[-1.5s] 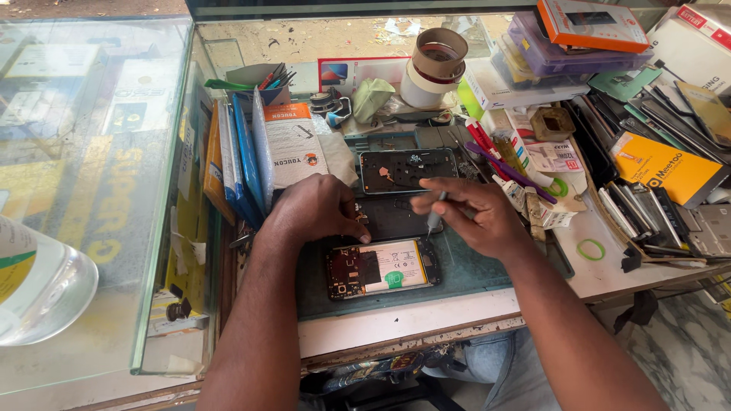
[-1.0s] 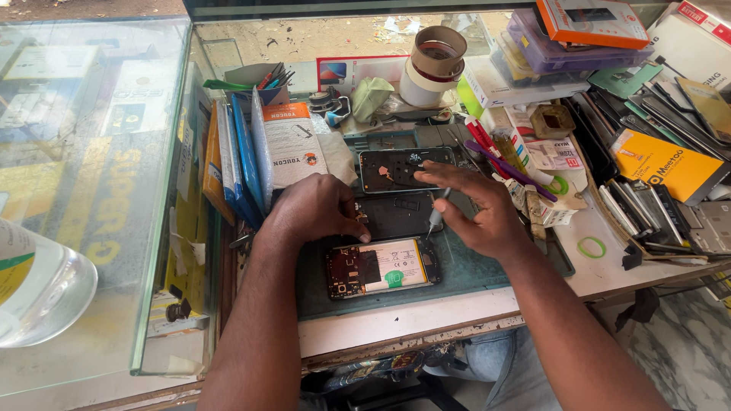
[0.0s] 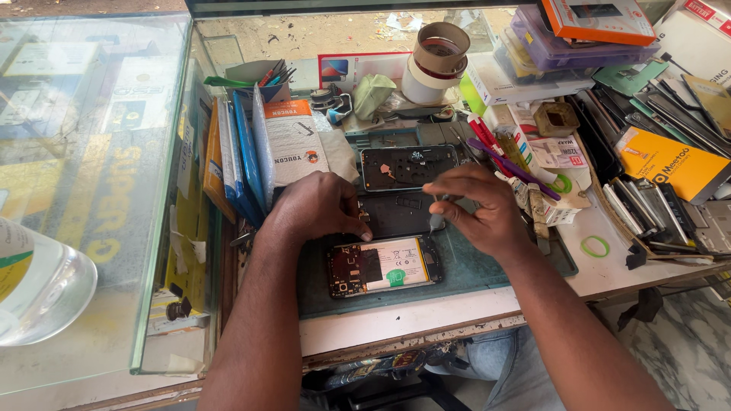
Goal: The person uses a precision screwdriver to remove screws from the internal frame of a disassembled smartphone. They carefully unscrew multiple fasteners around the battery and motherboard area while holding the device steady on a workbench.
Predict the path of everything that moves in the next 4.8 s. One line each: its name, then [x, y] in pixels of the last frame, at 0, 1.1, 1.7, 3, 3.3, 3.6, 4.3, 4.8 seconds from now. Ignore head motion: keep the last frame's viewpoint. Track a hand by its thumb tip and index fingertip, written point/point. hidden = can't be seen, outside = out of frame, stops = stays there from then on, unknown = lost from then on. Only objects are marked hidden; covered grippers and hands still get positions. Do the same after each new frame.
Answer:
gray precision screwdriver: [437, 217] [439, 216] [425, 210] [444, 184] [445, 184] [437, 210] [436, 209] [431, 208]
right hand: [435, 206]/[428, 185] [439, 209]/[426, 180] [429, 220]/[425, 195] [444, 184]/[437, 181] [442, 187]/[438, 182] [428, 217]/[432, 206] [424, 217]/[430, 208] [428, 215]/[423, 184]

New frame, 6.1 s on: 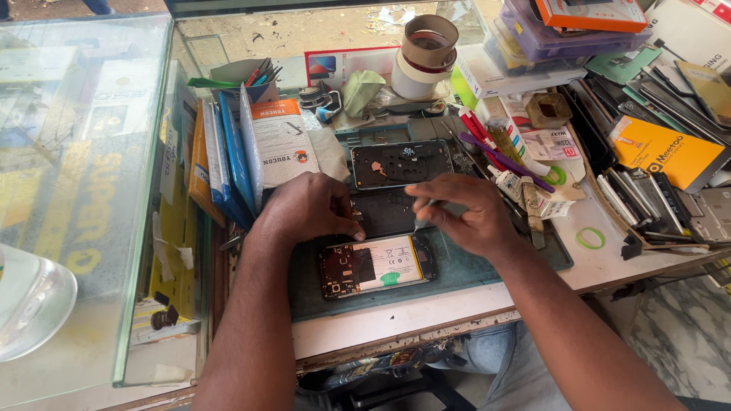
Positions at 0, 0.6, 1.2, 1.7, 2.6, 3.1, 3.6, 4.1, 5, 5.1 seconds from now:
right hand: [421, 213]/[410, 188] [433, 199]/[414, 177] [425, 199]/[412, 169] [430, 198]/[424, 175] [430, 205]/[419, 174] [426, 207]/[413, 179] [422, 207]/[412, 178] [419, 214]/[411, 176] [418, 215]/[408, 169] [418, 213]/[407, 169]

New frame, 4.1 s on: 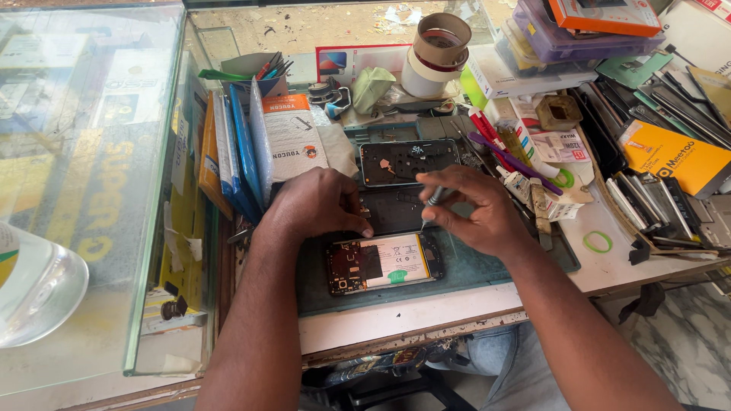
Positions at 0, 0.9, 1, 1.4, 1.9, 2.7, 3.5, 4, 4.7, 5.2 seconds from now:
gray precision screwdriver: [432, 204] [430, 204] [432, 203] [437, 194] [451, 174] [460, 174] [444, 214] [445, 218] [445, 224] [447, 225]
right hand: [429, 213]/[422, 175] [427, 215]/[419, 168] [428, 212]/[418, 168] [436, 203]/[439, 148] [442, 183]/[446, 168] [451, 178]/[448, 169] [427, 232]/[436, 223] [433, 236]/[429, 222] [444, 221]/[436, 198] [446, 213]/[439, 196]

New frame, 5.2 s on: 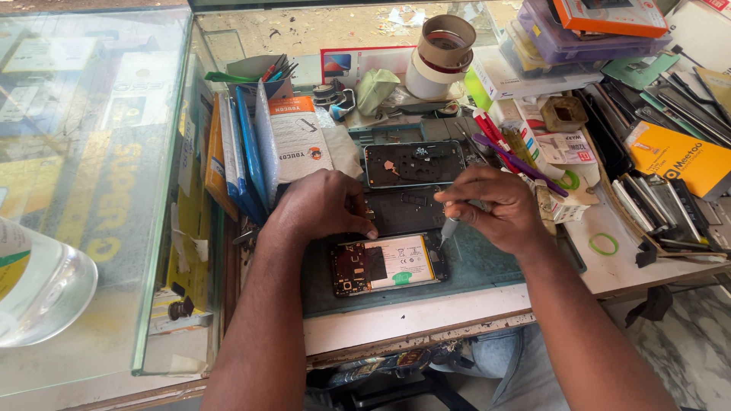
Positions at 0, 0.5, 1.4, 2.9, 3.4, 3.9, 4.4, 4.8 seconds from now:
right hand: [448, 214]/[442, 197] [451, 224]/[442, 205] [451, 217]/[440, 197] [464, 214]/[446, 197] [468, 228]/[454, 209] [470, 225]/[454, 202] [471, 227]/[451, 206] [467, 231]/[448, 205]

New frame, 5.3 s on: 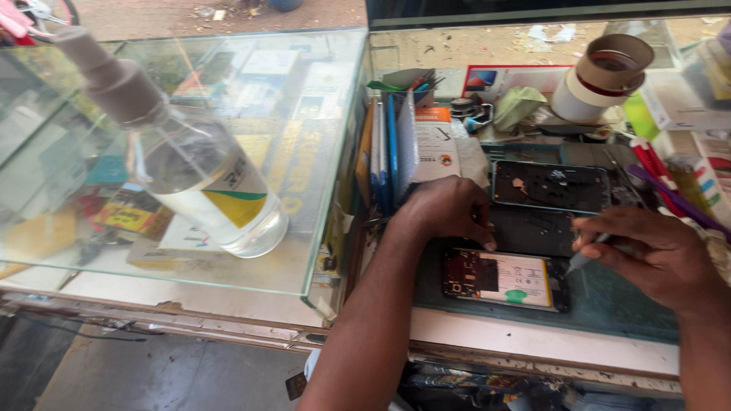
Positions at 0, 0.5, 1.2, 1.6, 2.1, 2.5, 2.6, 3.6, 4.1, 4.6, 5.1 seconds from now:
gray precision screwdriver: [583, 257] [584, 253] [584, 253] [577, 251] [586, 247] [587, 246] [586, 245] [586, 246] [592, 220] [587, 208] [595, 206]
right hand: [593, 253]/[579, 223] [596, 256]/[575, 222] [595, 259]/[576, 219] [584, 261]/[571, 217] [583, 264]/[575, 225] [583, 265]/[573, 218] [584, 267]/[574, 219] [589, 262]/[571, 217] [596, 233]/[591, 192] [588, 206]/[590, 196] [594, 202]/[596, 195]

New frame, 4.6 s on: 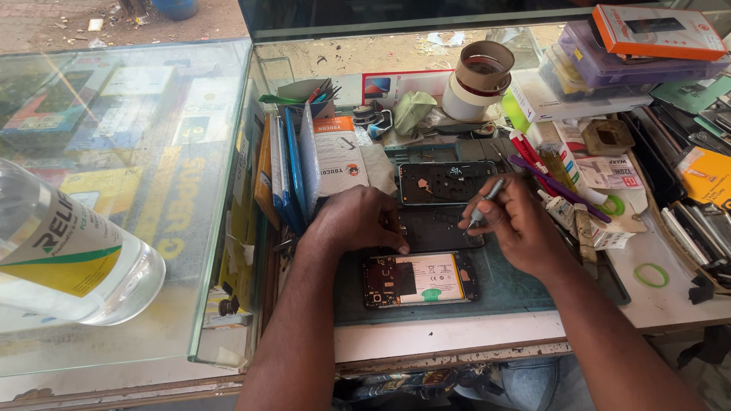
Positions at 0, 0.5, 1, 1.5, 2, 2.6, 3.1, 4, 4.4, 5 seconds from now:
gray precision screwdriver: [483, 205] [489, 203] [485, 212] [472, 230] [474, 242] [479, 251] stops
right hand: [483, 203]/[485, 194] [487, 199]/[490, 192] [477, 219]/[482, 204] [463, 246]/[470, 230] [471, 257]/[467, 238] [485, 243]/[476, 226] [483, 240]/[472, 222] [482, 242]/[468, 227] [484, 239]/[474, 217] [492, 239]/[474, 222]

